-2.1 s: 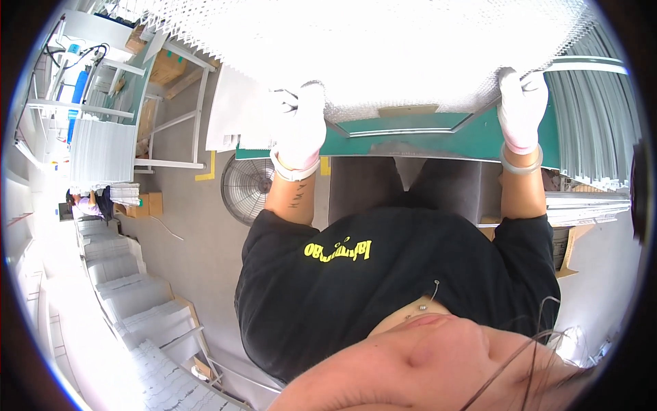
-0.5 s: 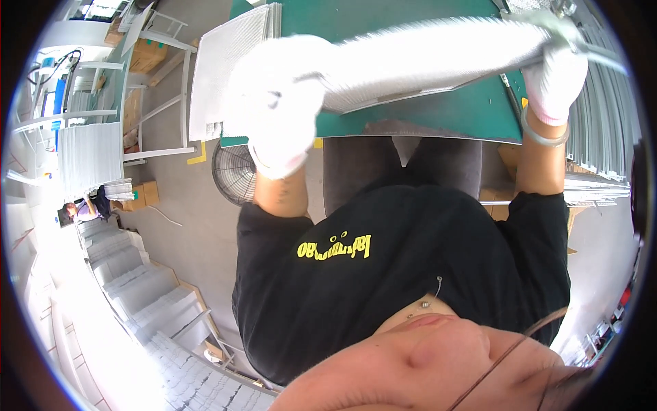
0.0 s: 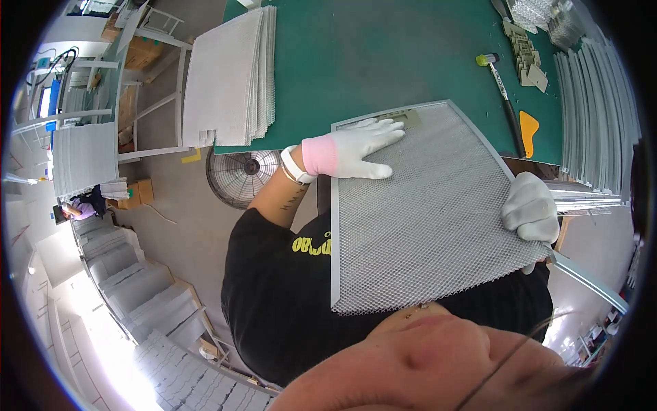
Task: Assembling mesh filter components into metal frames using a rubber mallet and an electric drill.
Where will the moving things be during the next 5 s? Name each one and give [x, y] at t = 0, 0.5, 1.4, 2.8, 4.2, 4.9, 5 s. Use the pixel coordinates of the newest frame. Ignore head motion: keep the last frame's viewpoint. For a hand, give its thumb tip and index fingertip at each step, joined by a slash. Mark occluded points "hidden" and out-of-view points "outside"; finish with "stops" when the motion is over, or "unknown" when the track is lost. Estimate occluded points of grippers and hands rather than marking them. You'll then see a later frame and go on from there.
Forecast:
metal-framed mesh filter: [426, 206] [430, 203] [434, 204] [408, 81] [406, 90] [372, 78] [374, 73]
left hand: [388, 173]/[398, 131] [424, 137]/[433, 109] [363, 213]/[392, 201] [278, 83]/[283, 71] [297, 63]/[289, 45] [295, 30]/[211, 28] [299, 28]/[220, 22]
right hand: [534, 265]/[541, 210] [534, 269]/[541, 215] [525, 259]/[528, 226] [542, 69]/[528, 60] [511, 61]/[478, 27] [451, 29]/[391, 2] [455, 29]/[394, 0]

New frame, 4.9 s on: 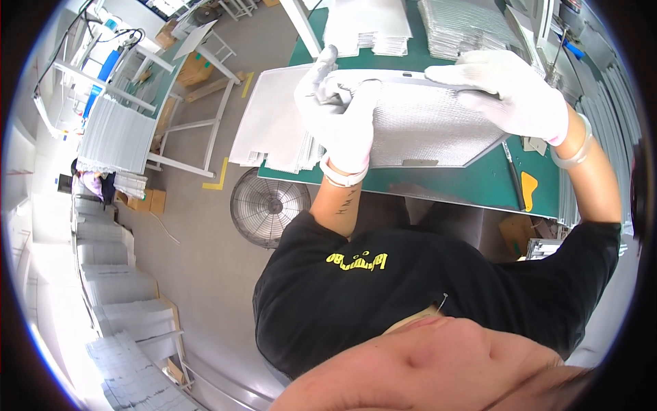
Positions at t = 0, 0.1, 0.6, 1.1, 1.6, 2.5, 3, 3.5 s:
metal-framed mesh filter: [421, 121] [422, 119] [418, 117] [419, 121] [427, 109] [414, 99] [417, 98] [409, 96]
rubber mallet with yellow-green tip: [511, 166] [511, 166] [511, 166] [511, 166] [511, 166] [494, 156] [587, 138] [545, 140]
left hand: [375, 82]/[323, 61] [377, 82]/[326, 60] [350, 84]/[336, 60] [346, 85]/[333, 65] [341, 67]/[331, 48] [484, 109]/[484, 105] [502, 121]/[491, 111] [502, 119]/[496, 103]
right hand: [469, 95]/[439, 76] [471, 95]/[440, 75] [472, 90]/[438, 69] [469, 98]/[435, 76] [538, 118]/[544, 94] [488, 173]/[478, 161] [573, 164]/[579, 129] [557, 176]/[554, 137]

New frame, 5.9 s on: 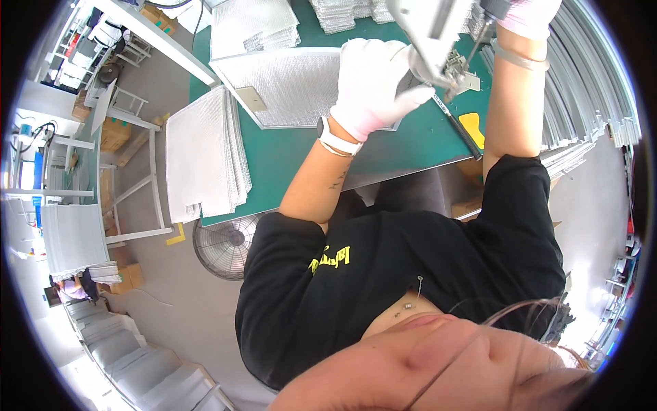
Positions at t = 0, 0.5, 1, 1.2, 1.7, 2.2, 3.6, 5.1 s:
metal-framed mesh filter: [308, 87] [309, 98] [312, 97] [313, 96] [311, 94] [310, 93] [408, 117] [298, 108]
electric drill with gray feeder: [447, 31] [427, 25] [397, 19] [399, 18] [363, 12] [373, 9] [378, 2] [354, 19]
left hand: [426, 90]/[418, 57] [425, 84]/[410, 84] [420, 82]/[414, 79] [423, 81]/[420, 74] [421, 80]/[422, 72] [419, 84]/[418, 70] [417, 87]/[412, 75] [403, 103]/[400, 98]

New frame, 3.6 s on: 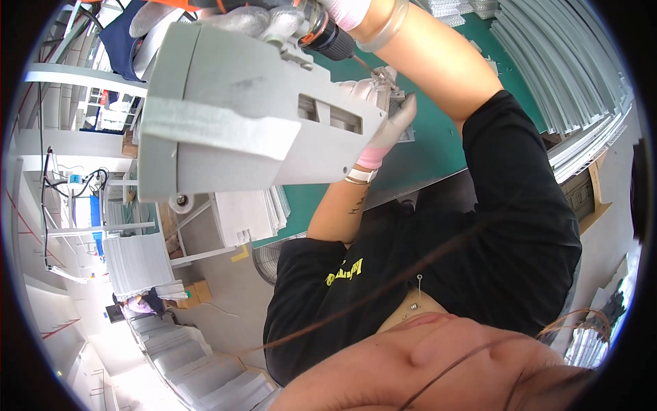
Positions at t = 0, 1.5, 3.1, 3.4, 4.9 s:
metal-framed mesh filter: [407, 132] [299, 149] [435, 212] [445, 219] [373, 164]
electric drill with gray feeder: [262, 92] [284, 85] [352, 154] [359, 170] hidden
left hand: [410, 97]/[401, 87] [399, 119]/[391, 116] [417, 209]/[409, 187] [432, 218]/[427, 196] [347, 73]/[328, 70]
right hand: outside outside [435, 21]/[327, 6] [435, 63]/[362, 107] unknown

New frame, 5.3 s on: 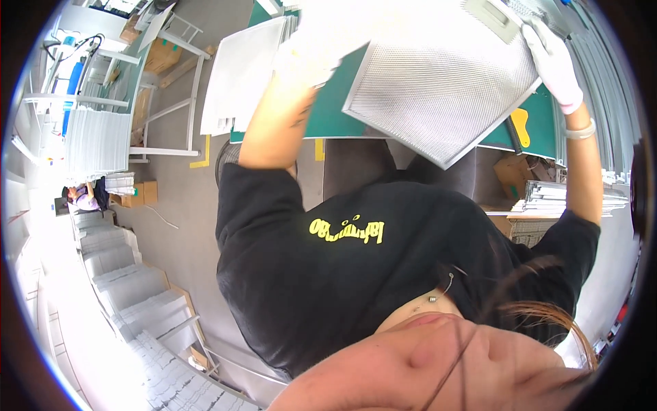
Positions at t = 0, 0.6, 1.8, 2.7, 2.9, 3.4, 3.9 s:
metal-framed mesh filter: [447, 77] [360, 72] [342, 36] [349, 39] [346, 39] [347, 35] [375, 59]
rubber mallet with yellow-green tip: [512, 132] hidden [474, 86] [510, 45] [592, 65] [515, 63] [497, 72]
left hand: outside [287, 23]/[316, 11] [426, 41]/[429, 27] [455, 46]/[434, 40] [453, 45]/[433, 40] [453, 44]/[434, 36] [284, 65]/[325, 19]
right hand: [526, 33]/[521, 21] [461, 71]/[467, 51] [463, 103]/[450, 97] [533, 80]/[521, 42] [558, 82]/[554, 31] [527, 101]/[508, 72] [481, 65]/[482, 50]

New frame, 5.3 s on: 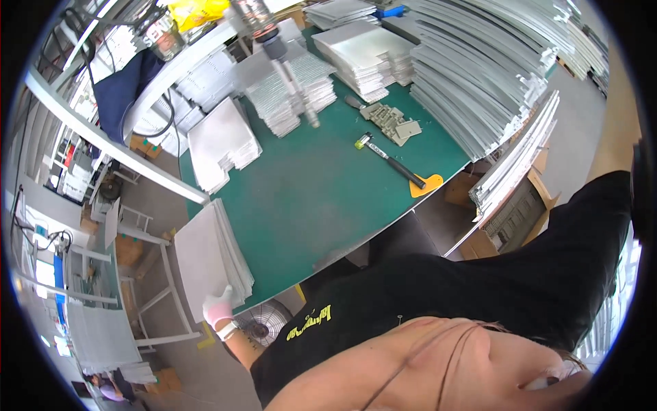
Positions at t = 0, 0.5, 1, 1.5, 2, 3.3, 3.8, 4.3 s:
notched mesh sheet: [203, 257] [189, 266] [243, 226] [312, 218] [317, 214] [318, 207] stops
notched mesh sheet: [221, 142] [221, 142] [221, 142] [221, 142] [234, 135] [310, 203] stops
left hand: [231, 286]/[211, 292] [207, 295]/[187, 299] [278, 276]/[252, 273] [228, 162]/[205, 160] [226, 154]/[200, 147] [310, 250]/[285, 241] stops

